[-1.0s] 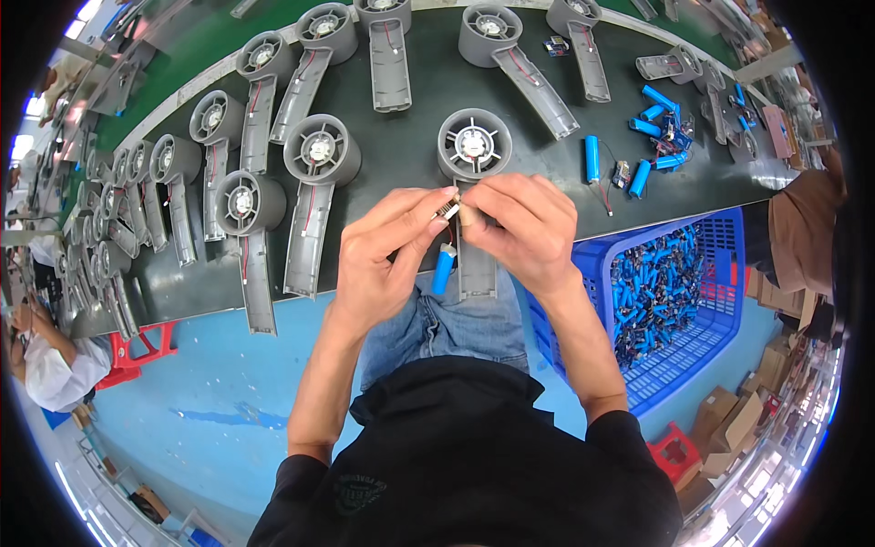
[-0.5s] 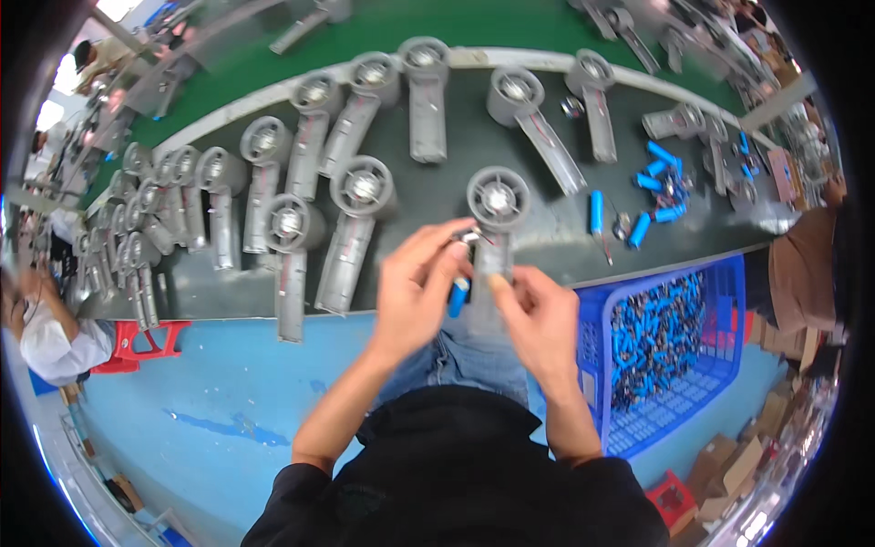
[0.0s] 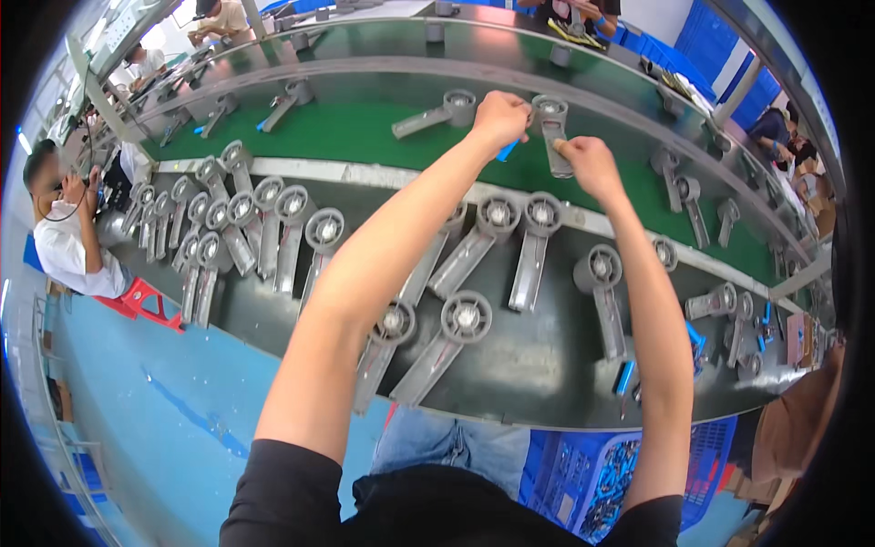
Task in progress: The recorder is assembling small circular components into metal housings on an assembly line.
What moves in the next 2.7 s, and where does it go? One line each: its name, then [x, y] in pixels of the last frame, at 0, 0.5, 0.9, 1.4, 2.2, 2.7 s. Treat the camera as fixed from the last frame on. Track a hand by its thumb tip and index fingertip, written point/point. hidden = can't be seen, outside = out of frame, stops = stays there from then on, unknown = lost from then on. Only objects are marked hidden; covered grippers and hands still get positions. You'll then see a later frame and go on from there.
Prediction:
gray fan housing: [552, 130] [550, 149] stops
gray fan housing: [440, 114] [433, 126] [528, 262] [539, 359] [541, 384] [541, 384]
blue battery with wired circuit board: hidden hidden hidden [681, 345] [675, 361] [585, 363]
left hand: [531, 110]/[531, 116] [449, 121]/[455, 98] [529, 242]/[527, 169] [548, 354]/[553, 308] [584, 355]/[592, 320] [629, 342]/[634, 318]
right hand: [554, 142]/[562, 156] [598, 159]/[609, 159] [681, 358]/[684, 356] [707, 346]/[708, 345] [723, 340]/[701, 347] [589, 378]/[602, 340]

